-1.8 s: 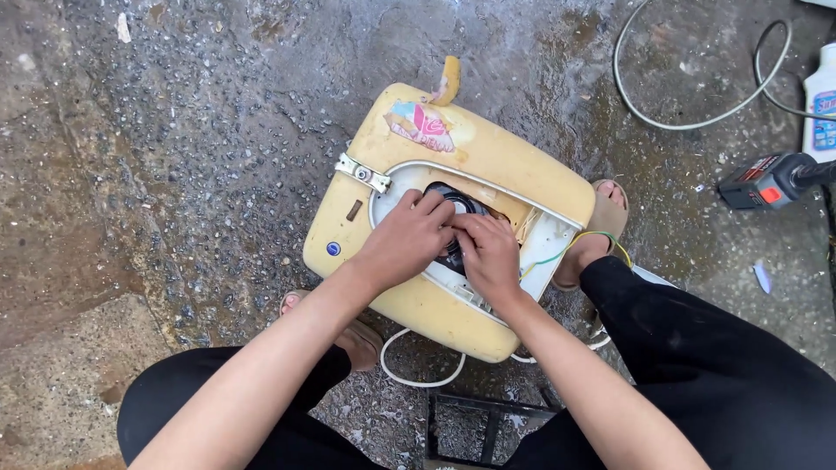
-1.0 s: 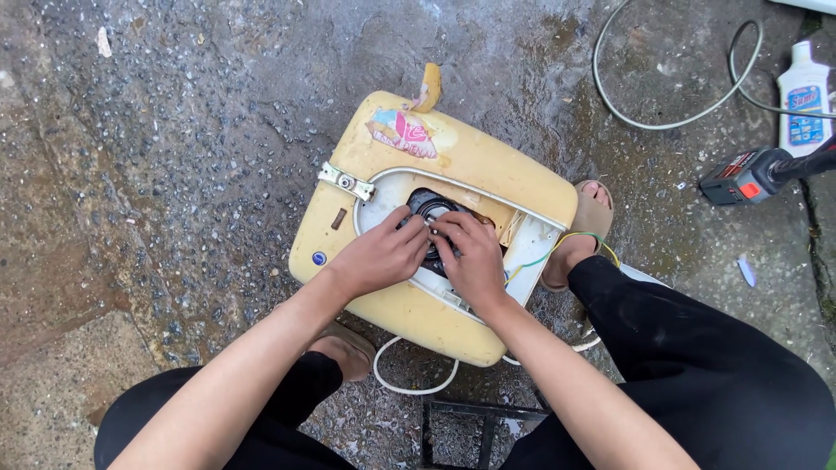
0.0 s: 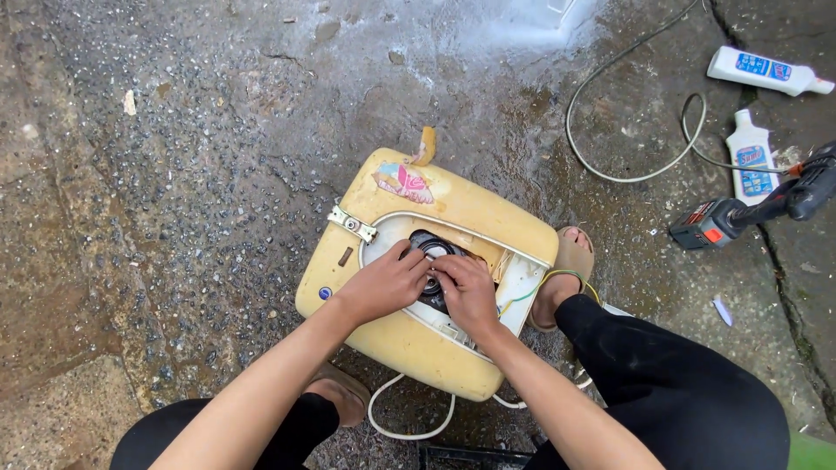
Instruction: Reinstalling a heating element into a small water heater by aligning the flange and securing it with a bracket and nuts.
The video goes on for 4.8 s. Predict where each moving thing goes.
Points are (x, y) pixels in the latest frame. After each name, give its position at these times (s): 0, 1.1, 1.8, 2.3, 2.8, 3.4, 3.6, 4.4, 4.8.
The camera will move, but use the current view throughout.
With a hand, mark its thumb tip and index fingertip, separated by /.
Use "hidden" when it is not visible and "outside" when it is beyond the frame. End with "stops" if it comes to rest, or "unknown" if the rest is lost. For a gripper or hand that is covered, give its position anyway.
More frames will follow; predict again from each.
white metal bracket: (351, 225) (351, 225) (346, 225) (358, 217) (438, 271) (430, 270) stops
heating element with round flange: (435, 262) (430, 266) (420, 279) (426, 274) (429, 266) (432, 264) (431, 262) (428, 270) (426, 271)
right hand: (436, 270)/(428, 269) (435, 275)/(435, 253) (365, 240)/(366, 212) (378, 231)/(384, 215) (453, 291)/(458, 275) (444, 287)/(447, 269) (444, 287)/(449, 270) (448, 274)/(438, 270) (437, 270)/(441, 269)

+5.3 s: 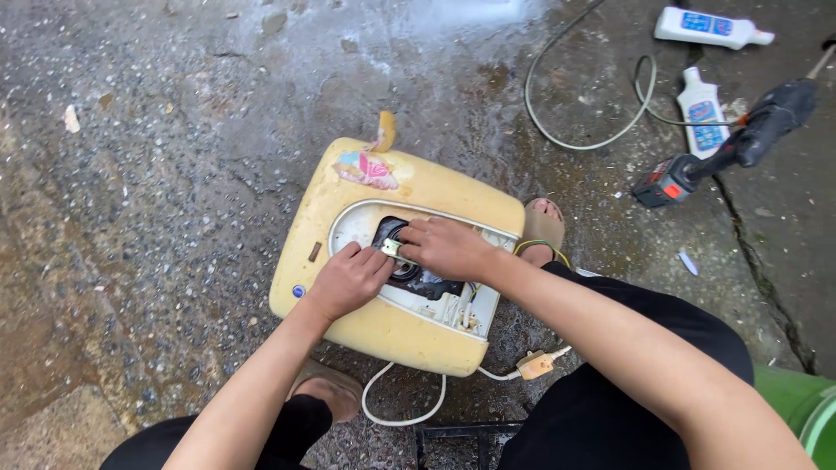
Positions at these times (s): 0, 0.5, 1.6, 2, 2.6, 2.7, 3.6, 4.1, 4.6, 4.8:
heating element with round flange: (401, 258) (402, 252) (403, 251) (408, 250) (413, 240) (412, 240) (411, 243) (411, 245) (409, 256) (406, 255)
right hand: (411, 254)/(412, 251) (417, 252)/(396, 251) (408, 252)/(396, 245) (425, 259)/(409, 241) (423, 267)/(418, 245) (422, 268)/(417, 247) (416, 275)/(418, 250) (423, 263)/(416, 253) (417, 246)/(403, 244) (415, 249)/(403, 245)

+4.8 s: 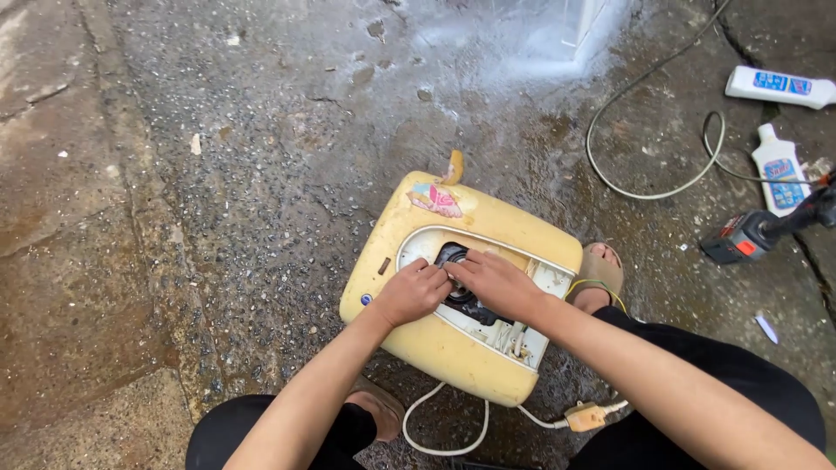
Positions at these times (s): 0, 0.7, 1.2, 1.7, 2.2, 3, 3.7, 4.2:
right hand: (466, 275)/(455, 270) (474, 273)/(452, 254) (466, 268)/(443, 257) (467, 288)/(455, 250) (475, 288)/(462, 257) (460, 268)/(464, 266) (463, 272)/(462, 268) (472, 279)/(468, 251)

